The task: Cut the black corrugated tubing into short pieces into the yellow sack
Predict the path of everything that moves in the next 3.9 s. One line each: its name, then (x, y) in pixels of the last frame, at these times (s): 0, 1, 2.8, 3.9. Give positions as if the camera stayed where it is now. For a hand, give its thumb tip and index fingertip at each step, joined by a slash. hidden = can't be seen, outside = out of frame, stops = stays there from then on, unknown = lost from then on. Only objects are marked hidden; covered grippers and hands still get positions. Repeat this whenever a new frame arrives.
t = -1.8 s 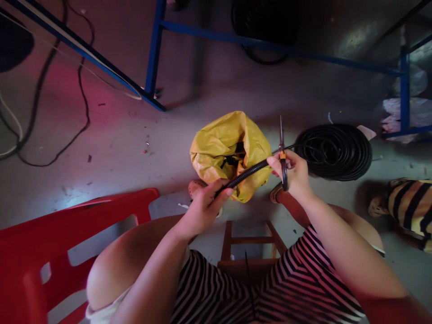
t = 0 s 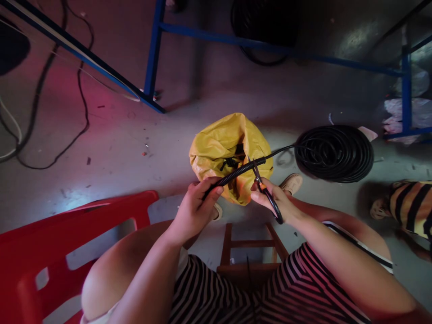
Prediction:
black-handled scissors: (265, 192) (264, 192) hidden (285, 172)
black corrugated tubing: (236, 173) (236, 173) (223, 177) (238, 170)
left hand: (222, 186)/(226, 186) (223, 186)/(226, 187) (211, 188)/(214, 189) (220, 183)/(222, 188)

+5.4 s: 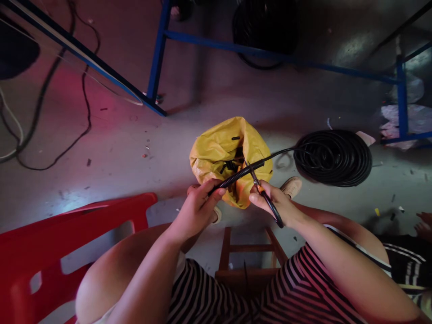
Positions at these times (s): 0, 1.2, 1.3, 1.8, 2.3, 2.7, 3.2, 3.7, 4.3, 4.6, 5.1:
black-handled scissors: (264, 194) (252, 193) (253, 193) (253, 195) (256, 187) (286, 164) (272, 185) (262, 190) stops
black corrugated tubing: (236, 176) (223, 180) (226, 185) (223, 186) (230, 203) (247, 181) (236, 165) (235, 172) stops
left hand: (224, 188)/(222, 196) (212, 192)/(215, 198) (213, 197)/(218, 198) (213, 198)/(219, 195) (231, 208)/(230, 212) (229, 193)/(230, 197) (221, 181)/(221, 184) (221, 185)/(222, 190) stops
right hand: (246, 195)/(258, 198) (241, 197)/(252, 206) (242, 197)/(253, 207) (239, 202)/(255, 205) (241, 199)/(248, 197) (273, 163)/(271, 173) (265, 188)/(256, 189) (249, 193)/(251, 192) (250, 190)/(250, 194) (249, 190)/(251, 194) (245, 191)/(254, 192)

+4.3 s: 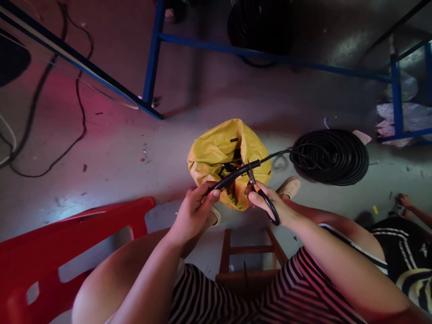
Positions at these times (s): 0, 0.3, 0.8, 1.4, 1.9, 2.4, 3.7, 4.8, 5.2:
black-handled scissors: (260, 193) (260, 194) (260, 193) (259, 193) (260, 194) (259, 194) (253, 196) (282, 161) (259, 202)
black corrugated tubing: (233, 176) (234, 176) (235, 175) (235, 176) (233, 176) (235, 176) (225, 184) (243, 182) (236, 168)
left hand: (220, 190)/(222, 193) (221, 190)/(222, 194) (221, 190)/(223, 194) (222, 190)/(222, 199) (221, 192)/(221, 198) (221, 191)/(220, 201) (213, 195)/(214, 203) (224, 199)/(225, 205) (218, 188)/(219, 196)
right hand: (248, 194)/(248, 196) (247, 193)/(249, 197) (242, 195)/(252, 195) (243, 196)/(253, 195) (243, 197)/(252, 198) (243, 196)/(250, 197) (236, 203)/(251, 205) (265, 160)/(269, 166) (248, 206)/(247, 203)

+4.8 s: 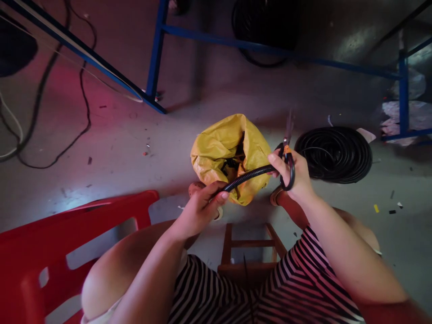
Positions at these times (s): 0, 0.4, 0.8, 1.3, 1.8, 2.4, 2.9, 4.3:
black-handled scissors: (287, 156) (263, 196) (260, 196) (258, 195) (260, 194) (260, 194) (260, 194) (251, 196)
black corrugated tubing: (247, 176) (240, 162) (239, 159) (243, 168) (245, 170) (244, 170) (245, 170) (235, 170)
left hand: (229, 191)/(228, 198) (223, 181)/(223, 189) (223, 179)/(223, 185) (226, 182)/(227, 191) (227, 184)/(228, 192) (228, 185)/(226, 195) (228, 185)/(226, 197) (228, 181)/(227, 179)
right hand: (270, 154)/(273, 161) (252, 199)/(250, 197) (243, 203)/(250, 198) (243, 201)/(252, 199) (244, 198)/(251, 196) (244, 200)/(251, 196) (245, 199)/(251, 196) (236, 200)/(249, 204)

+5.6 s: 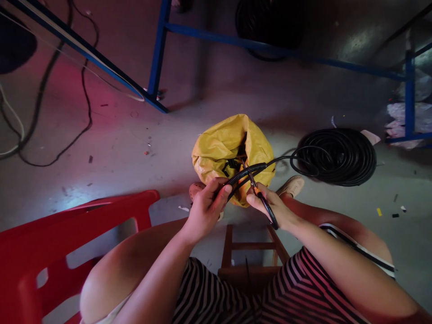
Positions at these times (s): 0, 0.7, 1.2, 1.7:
black-handled scissors: (260, 196) (258, 194) (256, 194) (250, 194)
black corrugated tubing: (242, 174) (239, 175) (236, 175) (229, 179)
left hand: (231, 186)/(231, 188) (227, 186)/(229, 192) (225, 186)/(226, 192) (222, 187)/(217, 198)
right hand: (245, 196)/(253, 200) (246, 193)/(250, 200) (245, 196)/(252, 206) (236, 200)/(249, 206)

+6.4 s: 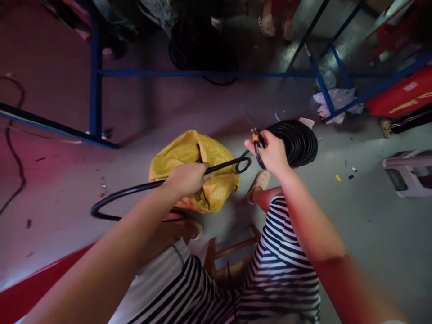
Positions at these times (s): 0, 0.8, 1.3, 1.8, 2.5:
black-handled scissors: (256, 140) (283, 131) (318, 130) (330, 139) (202, 187)
black corrugated tubing: (209, 170) (192, 165) (192, 176) (177, 156) (175, 186)
left hand: (215, 174)/(209, 173) (115, 202)/(109, 210) (87, 222)/(74, 241) (117, 203)/(111, 211) (187, 195)/(194, 199)
right hand: (244, 145)/(251, 147) (277, 137)/(283, 133) (307, 135)/(312, 136) (323, 138)/(325, 139) (197, 201)/(206, 191)

